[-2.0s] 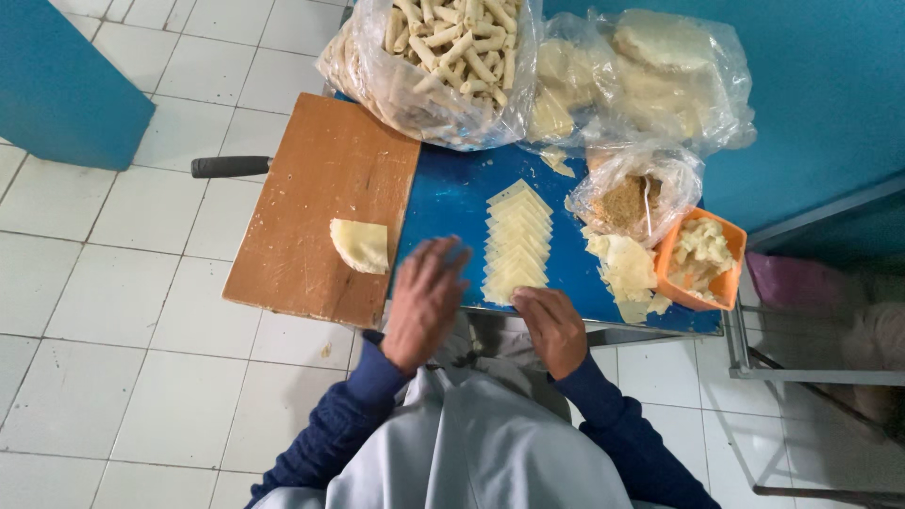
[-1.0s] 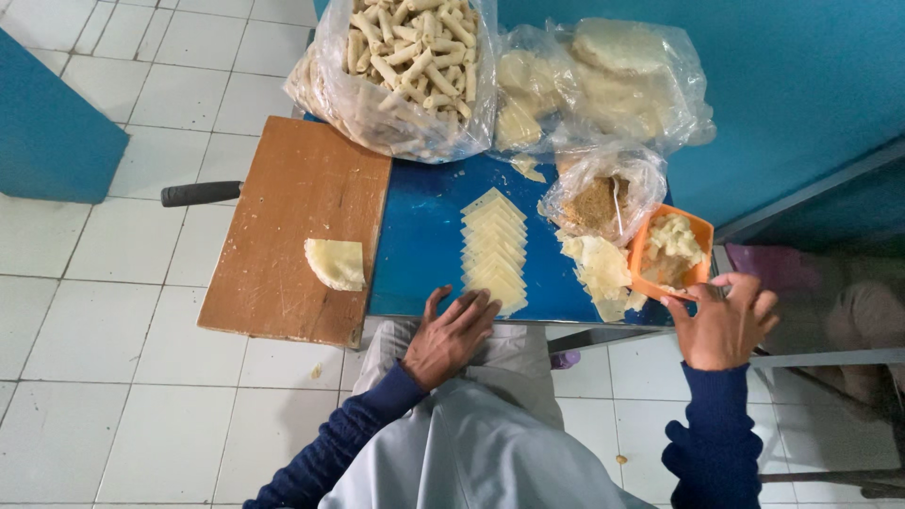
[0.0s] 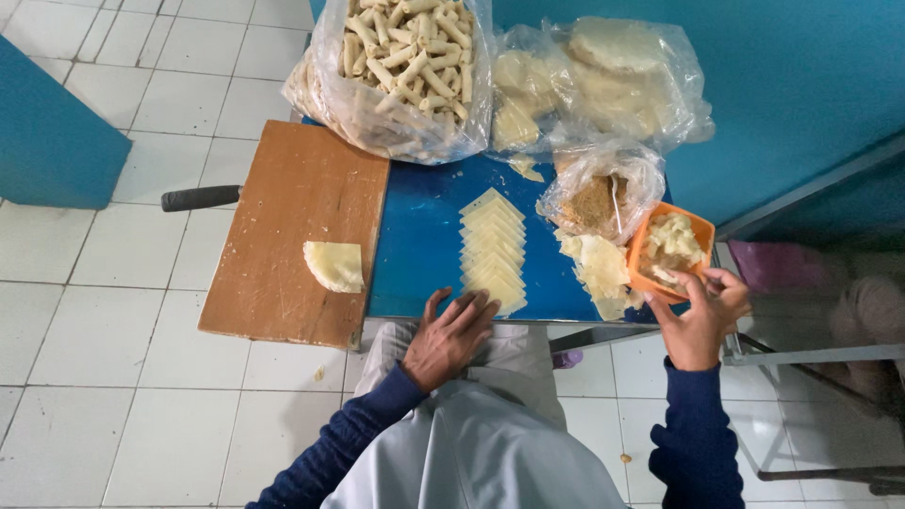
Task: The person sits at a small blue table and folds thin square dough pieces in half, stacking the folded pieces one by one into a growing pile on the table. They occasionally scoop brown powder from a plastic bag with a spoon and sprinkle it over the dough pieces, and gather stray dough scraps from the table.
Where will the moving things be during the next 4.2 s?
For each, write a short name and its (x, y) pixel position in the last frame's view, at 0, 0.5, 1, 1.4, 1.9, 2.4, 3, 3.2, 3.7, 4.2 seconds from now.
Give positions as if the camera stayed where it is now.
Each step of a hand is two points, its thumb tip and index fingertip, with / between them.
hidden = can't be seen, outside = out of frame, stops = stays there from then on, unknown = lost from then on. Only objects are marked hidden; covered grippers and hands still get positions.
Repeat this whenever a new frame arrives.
right hand: (644, 294)/(669, 279) (625, 287)/(644, 278) (619, 276)/(644, 267) (618, 276)/(641, 269) (620, 284)/(645, 267) (537, 304)/(503, 278) (553, 296)/(522, 271) (551, 303)/(512, 279) (540, 292)/(500, 270) (546, 274)/(506, 250)

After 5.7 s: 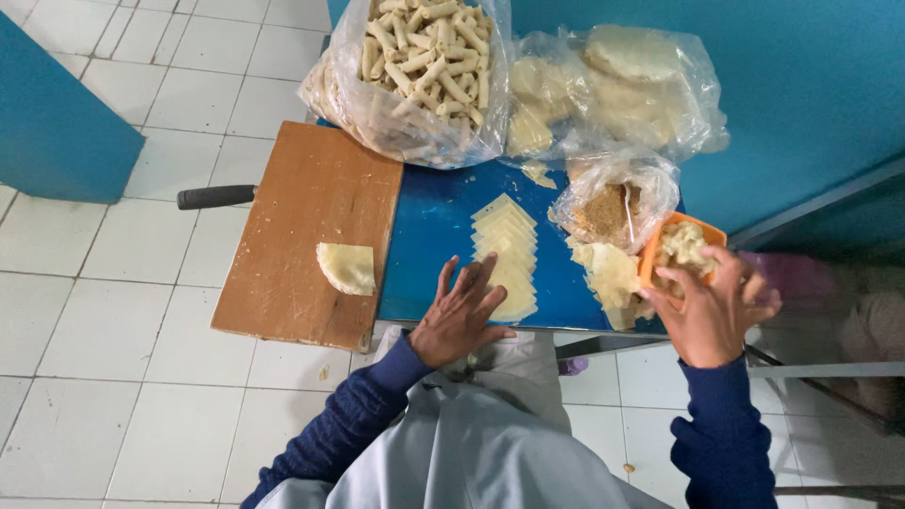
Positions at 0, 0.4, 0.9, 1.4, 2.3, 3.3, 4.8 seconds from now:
left hand: (511, 337)/(499, 295) (506, 340)/(493, 300) (504, 332)/(493, 296) (496, 293)/(493, 253) (507, 287)/(491, 261) (513, 293)/(491, 257) (513, 293)/(491, 257)
right hand: (639, 296)/(656, 278) (639, 293)/(658, 285) (642, 292)/(662, 278) (539, 263)/(508, 241) (551, 240)/(497, 219) (536, 218)/(506, 185) (544, 226)/(515, 195)

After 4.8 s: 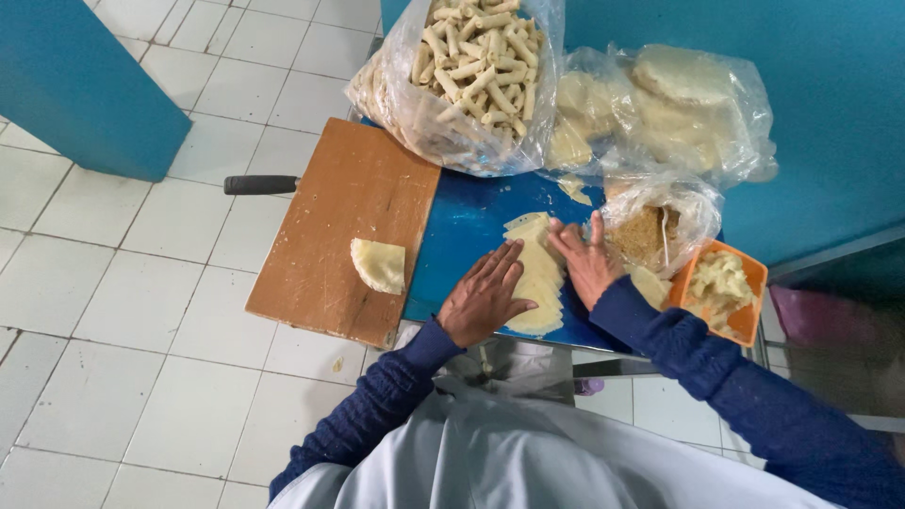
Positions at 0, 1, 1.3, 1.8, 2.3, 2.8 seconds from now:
small white plastic spoon: (665, 235) (664, 236) (666, 231) (654, 249) (659, 252) (566, 317)
left hand: (535, 306)/(516, 267) (531, 300)/(517, 266) (529, 298)/(515, 265) (529, 297)/(516, 264) (513, 298)/(506, 269) (504, 319)/(490, 307)
right hand: (573, 242)/(546, 208) (664, 229)/(670, 224) (666, 233)/(676, 226) (663, 264)/(658, 249) (672, 265)/(667, 250) (598, 338)/(585, 322)

